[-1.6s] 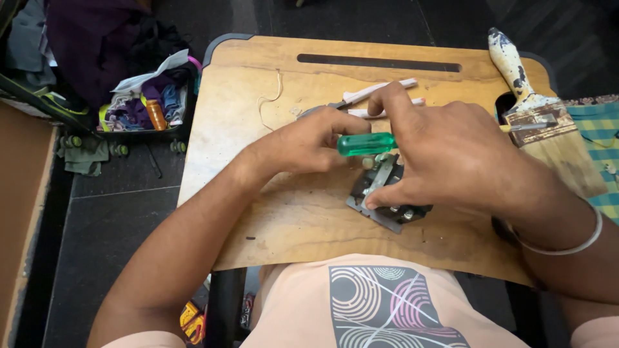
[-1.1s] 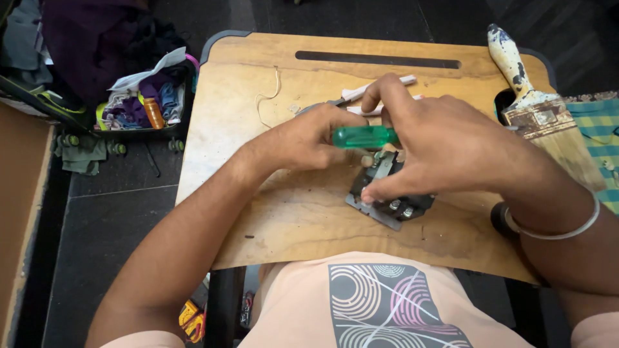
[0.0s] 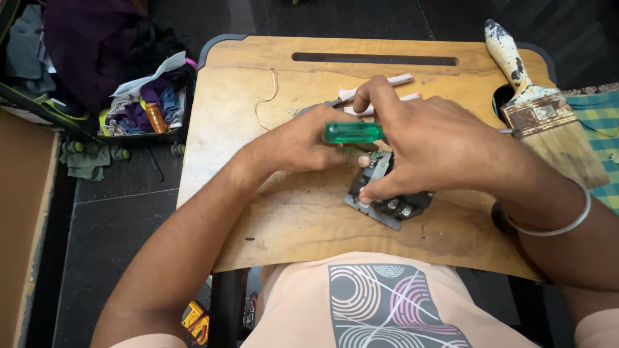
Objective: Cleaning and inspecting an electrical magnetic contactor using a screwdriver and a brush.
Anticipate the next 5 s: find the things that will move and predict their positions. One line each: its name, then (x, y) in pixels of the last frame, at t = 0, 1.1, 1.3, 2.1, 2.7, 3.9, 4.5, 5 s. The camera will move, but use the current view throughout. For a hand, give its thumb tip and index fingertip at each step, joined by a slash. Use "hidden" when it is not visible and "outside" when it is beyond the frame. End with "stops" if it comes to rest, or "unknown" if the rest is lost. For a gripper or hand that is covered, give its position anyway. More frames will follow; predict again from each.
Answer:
black magnetic contactor: (386, 194) (384, 192) (376, 191) (394, 191) stops
green-handled screwdriver: (381, 132) (380, 139) (371, 151) (474, 103) (483, 90) (440, 80) (448, 94) (418, 84)
left hand: (364, 166)/(374, 148) (360, 167)/(362, 154) (364, 162)/(362, 154) (368, 166)/(369, 157) (367, 166)/(369, 156) (365, 166)/(373, 154) (397, 151)/(398, 137) (388, 141)/(399, 115)
right hand: (368, 197)/(367, 103) (364, 205)/(361, 105) (368, 223)/(357, 120) outside/(587, 64) (602, 13)/(505, 63) (526, 19)/(430, 18) (407, 123)/(465, 62) (422, 95)/(435, 35)

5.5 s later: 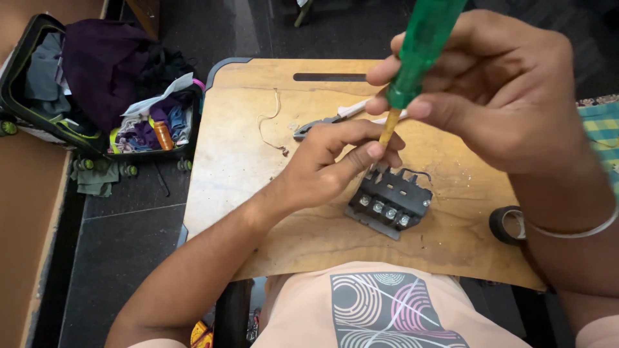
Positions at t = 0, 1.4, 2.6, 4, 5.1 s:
left hand: (381, 149)/(397, 143) (382, 147)/(392, 131) (393, 158)/(395, 135) (389, 158)/(388, 140) (394, 160)/(398, 145)
right hand: (409, 101)/(404, 44) (404, 102)/(389, 46) (392, 125)/(413, 62) (401, 127)/(386, 51) (403, 110)/(399, 70)

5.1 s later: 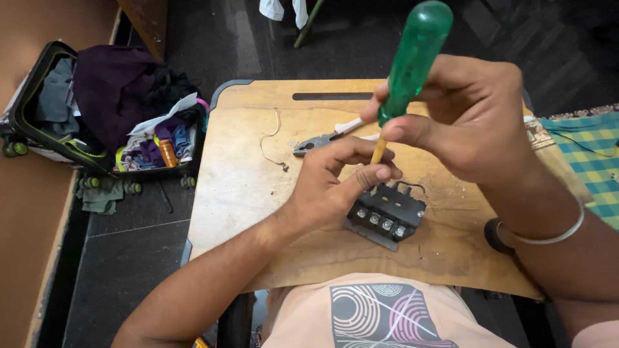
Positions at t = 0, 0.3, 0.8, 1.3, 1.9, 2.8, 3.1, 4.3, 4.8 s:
black magnetic contactor: (387, 213) (382, 219) (380, 216) (382, 217) (366, 169) stops
green-handled screwdriver: (388, 122) (388, 119) (381, 134) (386, 123) (467, 54) (449, 54) (445, 79) (447, 62) (443, 63)
left hand: (386, 174)/(390, 159) (389, 178)/(392, 154) (349, 227)/(372, 182) (351, 226)/(370, 187) (345, 189)/(335, 153) (353, 204)/(329, 154) (356, 140)/(333, 121) (437, 101)/(429, 99) (434, 100)/(434, 92)
right hand: (388, 129)/(383, 93) (388, 128)/(385, 87) (394, 138)/(368, 110) (379, 130)/(377, 97) (465, 44)/(476, 20) (442, 54)/(457, 25) (440, 86)/(451, 56) (447, 54)/outside (455, 47)/outside

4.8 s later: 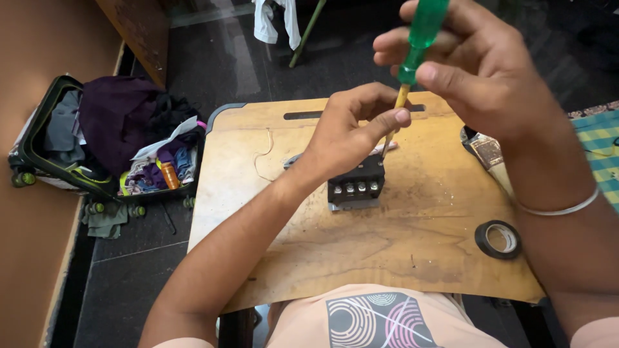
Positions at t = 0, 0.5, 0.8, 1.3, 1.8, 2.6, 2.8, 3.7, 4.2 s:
left hand: (408, 114)/(410, 106) (404, 110)/(415, 106) (412, 120)/(395, 115) (411, 118)/(397, 109) (409, 119)/(403, 104) (402, 117)/(406, 109) (396, 112)/(400, 97) (410, 121)/(403, 98) (406, 117)/(398, 103)
right hand: (413, 69)/(413, 11) (400, 73)/(399, 21) (388, 96)/(423, 33) (380, 94)/(405, 48) (387, 94)/(414, 49) (401, 87)/(411, 48) (396, 80)/(414, 30) (388, 96)/(400, 60) (391, 91)/(394, 48)

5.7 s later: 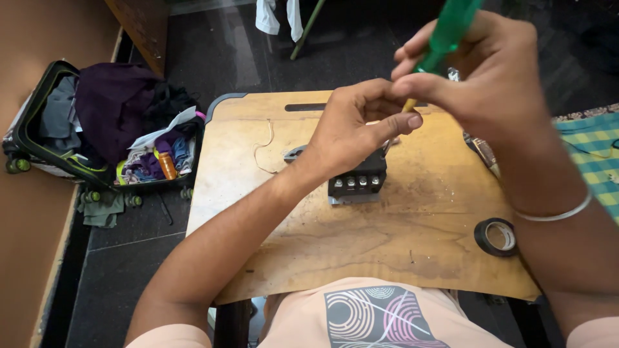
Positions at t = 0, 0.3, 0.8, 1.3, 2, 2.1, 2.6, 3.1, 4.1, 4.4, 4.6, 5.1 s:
green-handled screwdriver: (422, 72) (412, 82) (410, 73) (415, 72) (413, 89) (414, 90) (407, 89) (408, 70) (424, 140) (417, 143) stops
left hand: (418, 120)/(414, 105) (414, 116)/(410, 103) (406, 108)/(405, 102) (416, 112)/(412, 98) (410, 165)/(406, 113) (377, 207)/(385, 128) (367, 205)/(370, 151) (368, 211)/(372, 150) (312, 95)/(338, 128) (323, 127)/(325, 136) (329, 188)/(338, 145) (324, 193)/(337, 145)
right hand: (400, 80)/(410, 52) (408, 75)/(403, 32) (411, 66)/(426, 34) (407, 72)/(420, 46) (428, 67)/(410, 33) (426, 70)/(410, 38) (401, 81)/(390, 55) (387, 68)/(392, 60) (407, 126)/(416, 99) (364, 133)/(362, 124) (359, 205)/(337, 187) (364, 216)/(337, 186)

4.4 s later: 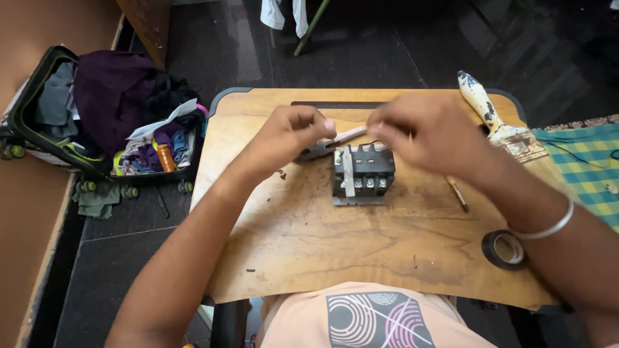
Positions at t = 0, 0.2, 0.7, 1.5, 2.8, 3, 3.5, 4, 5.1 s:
black magnetic contactor: (364, 174) (362, 172) (362, 174) (363, 174) (313, 100) (316, 101) (300, 99) (284, 91) (291, 89)
wide paintbrush with worn white handle: (512, 141) (512, 141) (512, 141) (497, 146) (534, 20) (512, 19) (427, 60) (379, 95) (379, 101)
left hand: (332, 126)/(333, 134) (335, 188)/(345, 145) (329, 193)/(344, 144) (342, 205)/(355, 143) (317, 119)/(300, 93) (317, 122)/(301, 92) (317, 115)/(289, 91) (306, 113)/(278, 89) (316, 118)/(275, 93)
right hand: (374, 133)/(372, 124) (366, 206)/(344, 187) (370, 218)/(344, 186) (467, 110)/(473, 93) (598, 24)/(572, 25) (553, 30)/(533, 23) (477, 40)/(523, 21) (409, 75)/(450, 47) (395, 89)/(416, 67)

